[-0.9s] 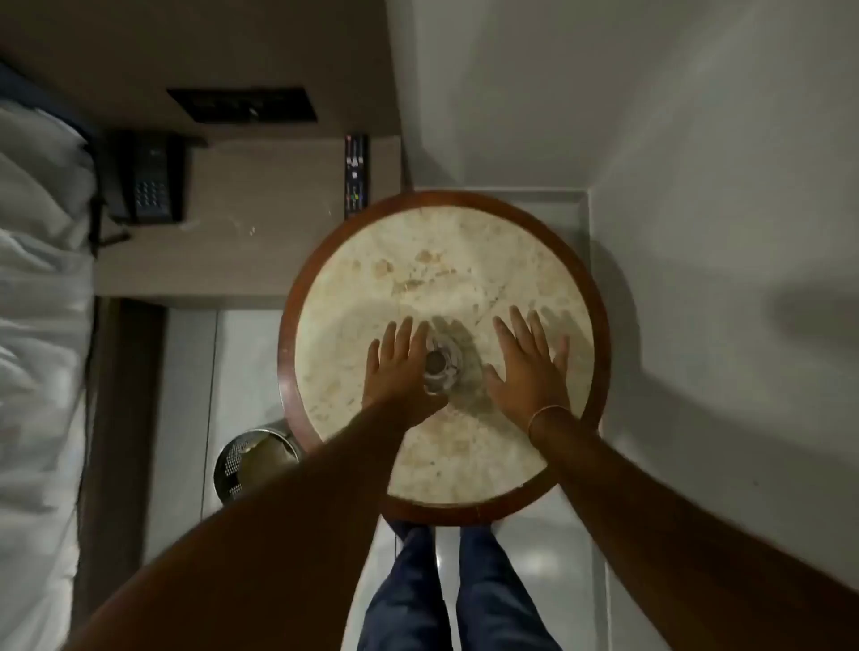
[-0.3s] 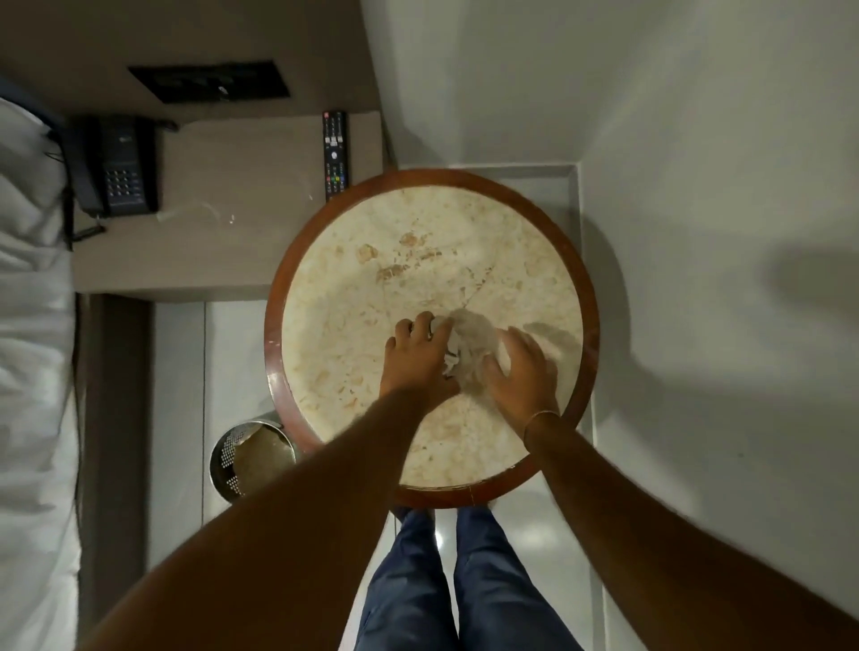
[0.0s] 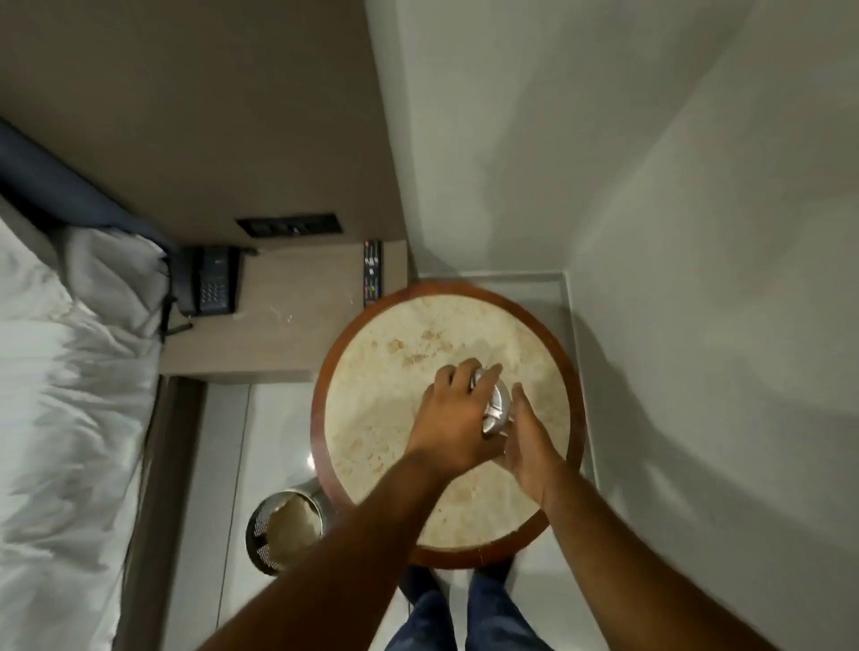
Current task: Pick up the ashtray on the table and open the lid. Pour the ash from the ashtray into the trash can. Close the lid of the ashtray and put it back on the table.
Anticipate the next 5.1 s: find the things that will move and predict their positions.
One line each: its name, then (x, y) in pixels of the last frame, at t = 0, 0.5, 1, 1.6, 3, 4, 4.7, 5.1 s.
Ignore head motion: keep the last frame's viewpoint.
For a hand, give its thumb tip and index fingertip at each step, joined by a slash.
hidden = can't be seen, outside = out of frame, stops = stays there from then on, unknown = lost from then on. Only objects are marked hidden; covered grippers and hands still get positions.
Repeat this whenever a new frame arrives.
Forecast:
steel ashtray lid: (489, 403) (505, 338) (496, 330) (50, 536) outside outside (347, 524) (438, 483)
steel ashtray bowl: (494, 409) (512, 343) (506, 322) (276, 418) (255, 573) (278, 577) (370, 509) (444, 485)
left hand: (506, 440)/(495, 362) (514, 391)/(529, 265) (542, 390)/(509, 227) (127, 527)/(24, 480) outside (267, 649)/outside (370, 534)/(332, 489) (456, 508)/(437, 450)
right hand: (511, 389)/(478, 400) (516, 301)/(463, 298) (524, 282)/(458, 279) (282, 357)/(233, 420) (236, 601)/(247, 552) (249, 585)/(270, 556) (365, 483)/(348, 503) (449, 457)/(427, 466)

